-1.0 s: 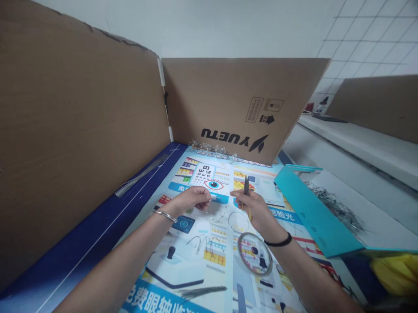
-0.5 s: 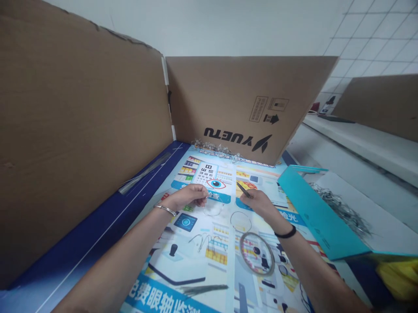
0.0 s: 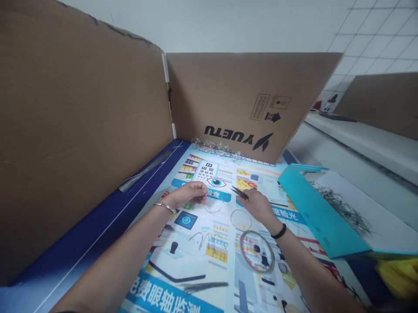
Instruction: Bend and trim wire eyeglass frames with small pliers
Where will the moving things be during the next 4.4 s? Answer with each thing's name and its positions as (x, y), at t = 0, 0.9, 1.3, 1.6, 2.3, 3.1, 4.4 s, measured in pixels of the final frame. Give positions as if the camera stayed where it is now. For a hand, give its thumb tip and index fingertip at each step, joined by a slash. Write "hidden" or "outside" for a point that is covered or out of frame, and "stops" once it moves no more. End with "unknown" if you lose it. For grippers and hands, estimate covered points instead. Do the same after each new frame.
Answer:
thin wire eyeglass frame: (213, 203) (214, 205) (218, 206) (223, 204) stops
left hand: (208, 191)/(205, 194) (212, 193)/(208, 196) (215, 194)/(211, 199) (219, 195)/(216, 199) (221, 192)/(218, 198) (222, 197)/(218, 199) (223, 198)/(218, 200)
right hand: (240, 198)/(244, 200) (237, 197)/(239, 191) (240, 195)/(239, 191) (237, 191)/(232, 197) (232, 198)/(233, 203) (231, 198)/(233, 204) (230, 201)/(228, 205)

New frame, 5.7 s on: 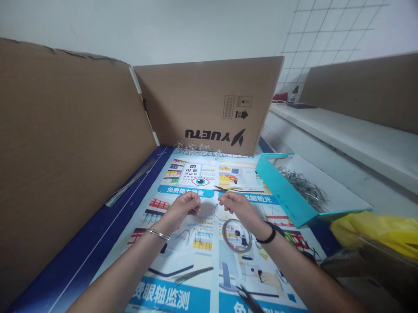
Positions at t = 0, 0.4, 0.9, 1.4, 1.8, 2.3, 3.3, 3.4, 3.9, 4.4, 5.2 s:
right hand: (220, 198)/(220, 202) (219, 203)/(218, 207) (220, 203)/(219, 207) (220, 205)/(219, 209) (219, 206)/(219, 212) (221, 207)/(219, 211) (217, 201)/(215, 206) stops

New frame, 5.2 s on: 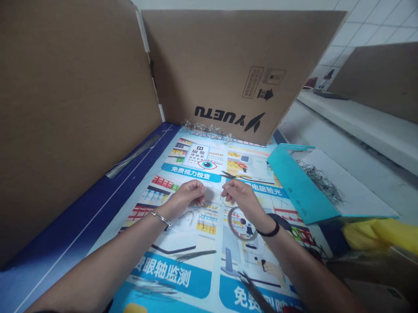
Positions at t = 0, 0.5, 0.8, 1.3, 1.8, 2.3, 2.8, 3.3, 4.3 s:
thin wire eyeglass frame: (213, 194) (213, 193) (213, 193) (213, 193) (213, 194) (214, 195) (207, 193) (195, 187) (196, 187)
left hand: (206, 189)/(203, 192) (206, 190)/(204, 192) (204, 186)/(203, 191) (201, 183)/(203, 191) (202, 183)/(203, 190) (207, 188)/(205, 193) (201, 183)/(198, 188) (192, 175)/(189, 180) (191, 178)/(191, 182)
right hand: (224, 186)/(224, 190) (224, 186)/(224, 190) (224, 186)/(224, 190) (224, 185)/(225, 190) (224, 186)/(224, 191) (222, 186)/(223, 191) (232, 182)/(231, 186) (251, 181)/(250, 186) (231, 181)/(230, 179)

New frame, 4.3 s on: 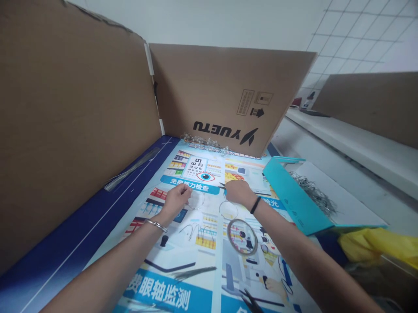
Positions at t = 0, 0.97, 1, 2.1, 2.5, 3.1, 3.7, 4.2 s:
small yellow-handled pliers: (225, 187) (234, 188) (234, 187) (238, 183) (238, 183) (237, 185) (245, 193) (245, 196)
thin wire eyeglass frame: (195, 200) (204, 195) (206, 194) (197, 204) stops
left hand: (191, 190)/(190, 194) (202, 182)/(197, 187) (204, 181)/(198, 186) (190, 191)/(189, 191) (200, 195)/(207, 189) (206, 211)/(213, 200) (191, 188)/(191, 184) (191, 189)/(189, 187)
right hand: (230, 193)/(228, 191) (241, 196)/(235, 188) (241, 196)/(235, 188) (241, 196)/(240, 188) (242, 194)/(240, 188) (239, 190)/(239, 187) (243, 197)/(246, 193) (243, 198)/(245, 194)

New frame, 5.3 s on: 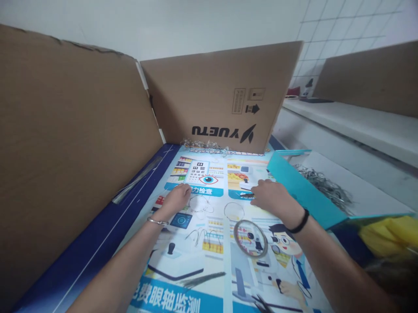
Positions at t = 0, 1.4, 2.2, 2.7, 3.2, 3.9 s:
small yellow-handled pliers: (249, 197) (226, 194) (224, 195) (224, 195) (234, 191) (234, 192)
thin wire eyeglass frame: (201, 206) (201, 206) (201, 206) (201, 206) (200, 206) (211, 201)
left hand: (189, 190)/(190, 196) (199, 188)/(201, 192) (204, 193)/(206, 197) (190, 199)/(188, 198) (191, 200)/(192, 202) (203, 193)/(206, 193)
right hand: (255, 200)/(257, 196) (223, 198)/(228, 193) (222, 200)/(226, 195) (223, 199)/(227, 195) (233, 195)/(238, 194) (235, 196)/(240, 196)

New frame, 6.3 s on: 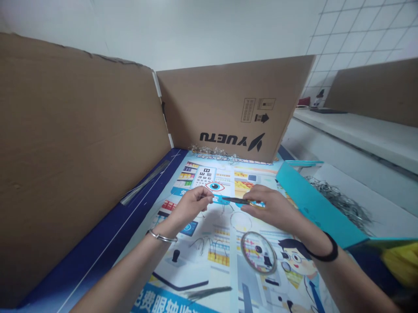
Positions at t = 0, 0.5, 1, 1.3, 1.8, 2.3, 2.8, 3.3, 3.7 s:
small yellow-handled pliers: (241, 201) (235, 201) (234, 203) (235, 204) stops

